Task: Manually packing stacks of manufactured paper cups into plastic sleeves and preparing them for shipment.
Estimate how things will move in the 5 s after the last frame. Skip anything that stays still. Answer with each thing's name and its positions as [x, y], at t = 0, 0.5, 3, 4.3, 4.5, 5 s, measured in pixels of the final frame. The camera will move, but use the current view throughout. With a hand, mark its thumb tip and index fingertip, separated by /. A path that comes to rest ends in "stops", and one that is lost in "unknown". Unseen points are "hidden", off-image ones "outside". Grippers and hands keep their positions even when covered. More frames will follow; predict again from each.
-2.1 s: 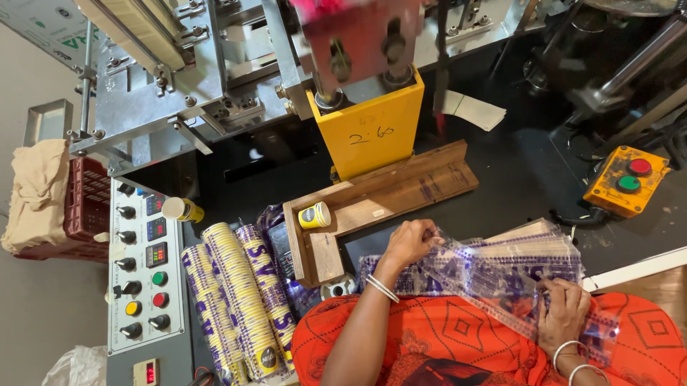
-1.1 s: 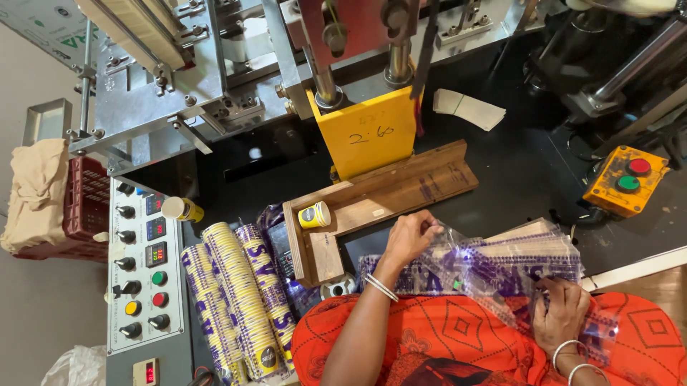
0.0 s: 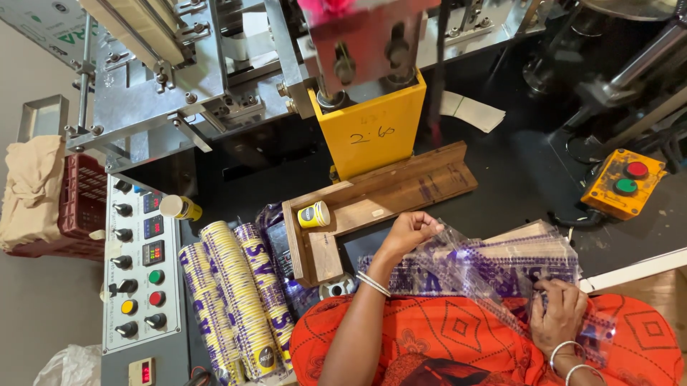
clear plastic sleeve with purple print: [509, 289] [509, 289] [515, 284] [546, 273] [508, 274] [535, 275]
long stack of yellow paper cups: hidden hidden [544, 76] [370, 192] stops
left hand: [442, 228]/[437, 229] [443, 228]/[437, 230] [433, 236]/[426, 240] [449, 225]/[442, 224] [445, 210]/[442, 212] [437, 222]/[432, 225]
right hand: [536, 295]/[540, 284] [538, 295]/[542, 285] [567, 126]/[587, 106] [466, 227]/[472, 207] [498, 267]/[498, 255] [591, 242]/[595, 237]

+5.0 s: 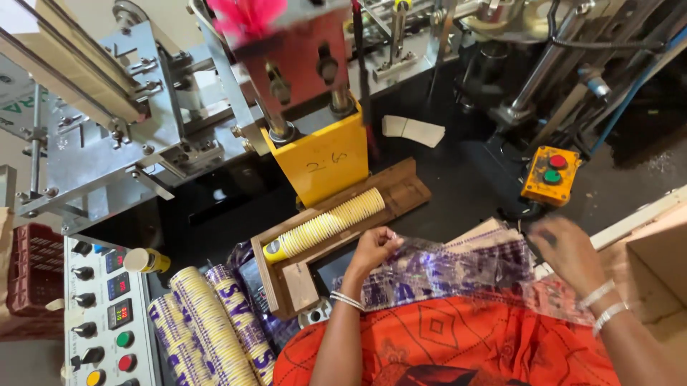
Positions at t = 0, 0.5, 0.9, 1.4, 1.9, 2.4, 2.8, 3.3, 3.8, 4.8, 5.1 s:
clear plastic sleeve with purple print: [494, 277] [504, 286] [504, 280] [501, 278] [502, 275] [501, 265] [509, 272] [507, 269] [511, 270] [361, 280] [460, 283]
long stack of yellow paper cups: [326, 224] [326, 224] [326, 224] [326, 224] [326, 224] [336, 213] [340, 207] [340, 214] [340, 214] [466, 316] [523, 345]
yellow paper cup: [275, 250] [275, 250] [275, 250] [275, 250] [275, 250] [275, 250] [275, 250] [275, 250] [275, 250] [399, 240] [483, 243]
yellow paper cup: hidden hidden hidden hidden hidden hidden hidden [414, 171] [448, 157] [478, 180] [478, 180]
left hand: [400, 240]/[395, 244] [406, 247]/[401, 249] [404, 247]/[399, 250] [402, 248]/[398, 251] [400, 240]/[396, 244] [403, 243]/[400, 245] [403, 241]/[398, 246] [405, 241]/[401, 245] [403, 238]/[399, 243] [387, 239]/[387, 242] [486, 255]/[477, 253]
right hand: [533, 238]/[536, 233] outside outside unknown

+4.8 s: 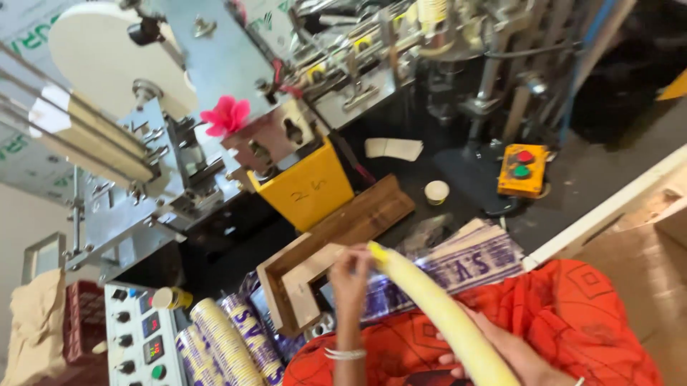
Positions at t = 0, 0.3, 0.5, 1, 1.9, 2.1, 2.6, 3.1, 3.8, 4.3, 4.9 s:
clear plastic sleeve with purple print: [349, 295] [411, 285] [413, 284] [411, 257] [434, 314] [467, 300] [423, 265] outside [528, 358] outside [591, 306]
long stack of yellow paper cups: [445, 316] [486, 336] [471, 329] [473, 353] [459, 352] [474, 337] [422, 263] outside [534, 365] outside [590, 303]
yellow paper cup: [378, 254] [435, 246] [422, 245] [407, 267] hidden hidden hidden hidden hidden hidden hidden
left hand: [367, 255]/[369, 257] [429, 258]/[424, 257] [429, 266]/[421, 263] [400, 247]/[401, 243] [454, 330]/[450, 332] [452, 307]/[447, 308] [535, 362]/[522, 353] outside/[481, 317] [446, 310]/[441, 292] outside [387, 251]/[420, 285]
right hand: [473, 305]/[438, 312] [464, 278]/[451, 246] [454, 285]/[436, 253] [463, 318]/[419, 303] outside/[511, 378] outside [483, 345]/[469, 316] [570, 319]/[558, 318] [572, 311]/[538, 316] [576, 334]/[568, 324] [473, 251]/[468, 235]

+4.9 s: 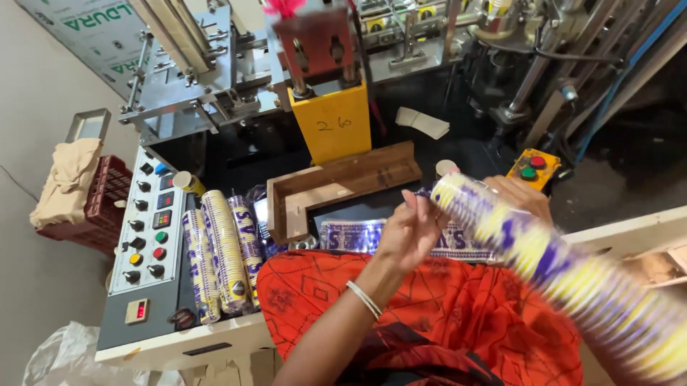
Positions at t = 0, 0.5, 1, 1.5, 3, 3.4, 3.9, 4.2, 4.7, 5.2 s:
clear plastic sleeve with purple print: [558, 273] [490, 310] [487, 304] [487, 307] [496, 318] [493, 317] [491, 286] [426, 274] [296, 269] [235, 330]
long stack of yellow paper cups: [558, 273] [493, 317] [488, 311] [487, 311] [496, 322] [493, 321] [491, 288] [429, 276] [296, 269] [235, 330]
yellow paper cup: [447, 169] [447, 169] [447, 169] [447, 169] [447, 169] [447, 169] [447, 169] [447, 169] [415, 167] [293, 211]
left hand: [402, 190]/[420, 225] [485, 278]/[500, 262] [487, 261]/[492, 258] [475, 266]/[463, 257] [512, 305]/[500, 285] [484, 300]/[492, 283] [446, 284]/[451, 254] [440, 305]/[441, 277] [270, 270]/[297, 249] [207, 330]/[249, 309]
right hand: [475, 208]/[476, 193] [537, 275]/[511, 265] [503, 259]/[494, 243] [494, 275]/[494, 267] [533, 311]/[529, 290] [521, 309]/[516, 288] [530, 281]/[527, 281] [440, 236]/[437, 245] [402, 192]/[407, 184] [306, 224]/[307, 216]

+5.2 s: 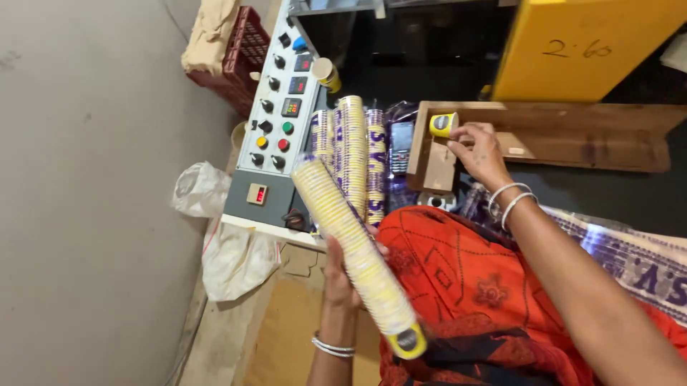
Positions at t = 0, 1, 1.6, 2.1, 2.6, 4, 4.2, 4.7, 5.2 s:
clear plastic sleeve with purple print: [357, 255] [346, 148] stops
long stack of yellow paper cups: [357, 255] [346, 148] stops
yellow paper cup: [443, 124] [422, 110] stops
clear plastic sleeve with purple print: hidden hidden hidden hidden hidden [540, 182] [534, 184] [516, 189] [603, 217]
left hand: [327, 238]/[370, 229] [530, 319]/[553, 319] [512, 325]/[542, 310] [476, 307]/[488, 301] [434, 221]/[432, 212] [495, 215]/[499, 215] [483, 217]/[493, 219] [489, 220]/[498, 222] [604, 232]/[616, 183]
right hand: [449, 144]/[453, 134] [686, 305]/outside outside outside [664, 313]/[677, 309] [608, 220]/[655, 205] [588, 209]/[633, 193] [593, 185]/[617, 169] [651, 255]/[656, 254]

